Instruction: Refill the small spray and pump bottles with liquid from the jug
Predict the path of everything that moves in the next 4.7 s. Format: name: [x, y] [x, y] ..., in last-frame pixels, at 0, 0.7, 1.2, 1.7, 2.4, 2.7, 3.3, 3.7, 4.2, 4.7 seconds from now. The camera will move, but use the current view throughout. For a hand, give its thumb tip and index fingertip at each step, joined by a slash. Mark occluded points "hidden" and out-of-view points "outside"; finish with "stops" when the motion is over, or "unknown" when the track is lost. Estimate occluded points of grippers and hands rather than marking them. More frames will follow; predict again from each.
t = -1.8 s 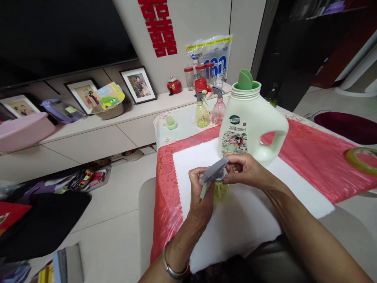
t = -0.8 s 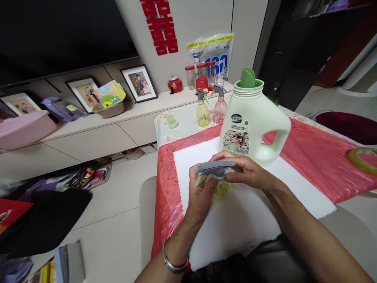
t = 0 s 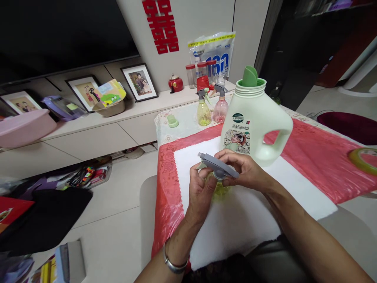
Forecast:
round yellow spray bottle: [220, 189] [220, 189] [220, 189] [220, 189] [220, 181] [220, 180] [222, 182] [226, 187] [223, 184] [231, 195]
gray spray head with green trigger: [219, 166] [219, 165] [220, 165] [220, 164] [228, 155] [227, 151] [219, 149] [223, 150] [214, 144] [229, 146]
left hand: [214, 174]/[208, 165] [212, 174]/[203, 159] [210, 173]/[203, 159] [212, 173]/[203, 159] [232, 195]/[214, 166] [231, 194]/[214, 165] [236, 196]/[215, 166] [241, 200]/[231, 171] [236, 197]/[221, 170] [237, 207]/[230, 172]
right hand: [220, 185]/[215, 170] [222, 182]/[212, 172] [222, 183]/[213, 171] [220, 181]/[211, 171] [224, 171]/[219, 164] [223, 170]/[219, 162] [223, 165]/[212, 161] [225, 166]/[212, 165] [225, 160]/[209, 157] [233, 164]/[214, 157]

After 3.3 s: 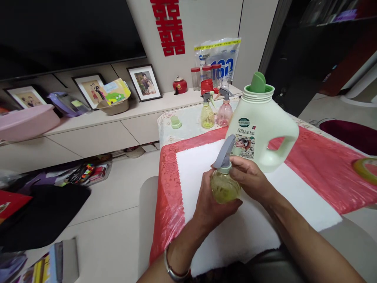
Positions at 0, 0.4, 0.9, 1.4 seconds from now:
round yellow spray bottle: [225, 186] [230, 192] [227, 189] [235, 200]
gray spray head with green trigger: [224, 153] [227, 154] [219, 147] [234, 150]
left hand: [239, 201]/[218, 170] [244, 206]/[234, 175] [239, 202]/[225, 174] [242, 213]/[234, 176]
right hand: [228, 169]/[216, 164] [230, 171]/[216, 169] [230, 164]/[213, 161] [238, 168]/[218, 160]

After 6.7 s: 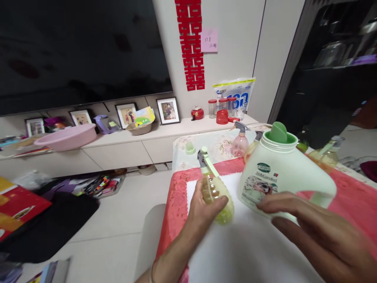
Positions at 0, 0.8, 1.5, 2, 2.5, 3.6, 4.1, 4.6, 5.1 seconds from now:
ribbed yellow spray bottle: [217, 198] [249, 259] [248, 264] [248, 262] [248, 265] [227, 229] [228, 218] [230, 227] [244, 246]
gray spray head with green trigger: [203, 158] [238, 201] [234, 197] [237, 192] [237, 191] [193, 184] [193, 181] [195, 180] [179, 153]
left hand: [227, 195]/[214, 180] [264, 279]/[249, 231] outside/[249, 233] [262, 282]/[250, 229] outside/[251, 226] [200, 199]/[207, 185] [206, 188]/[206, 180] [202, 181]/[202, 178] [186, 149]/[188, 155]

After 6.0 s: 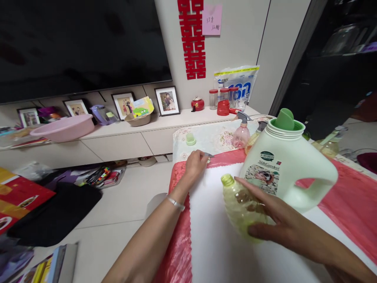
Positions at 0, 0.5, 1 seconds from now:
ribbed yellow spray bottle: [243, 209] [229, 196] [226, 189]
left hand: [208, 157]/[208, 158] [245, 205]/[230, 181] [236, 197]/[222, 175]
right hand: [246, 226]/[237, 179] [237, 216]/[236, 177] [332, 185]/[341, 161]

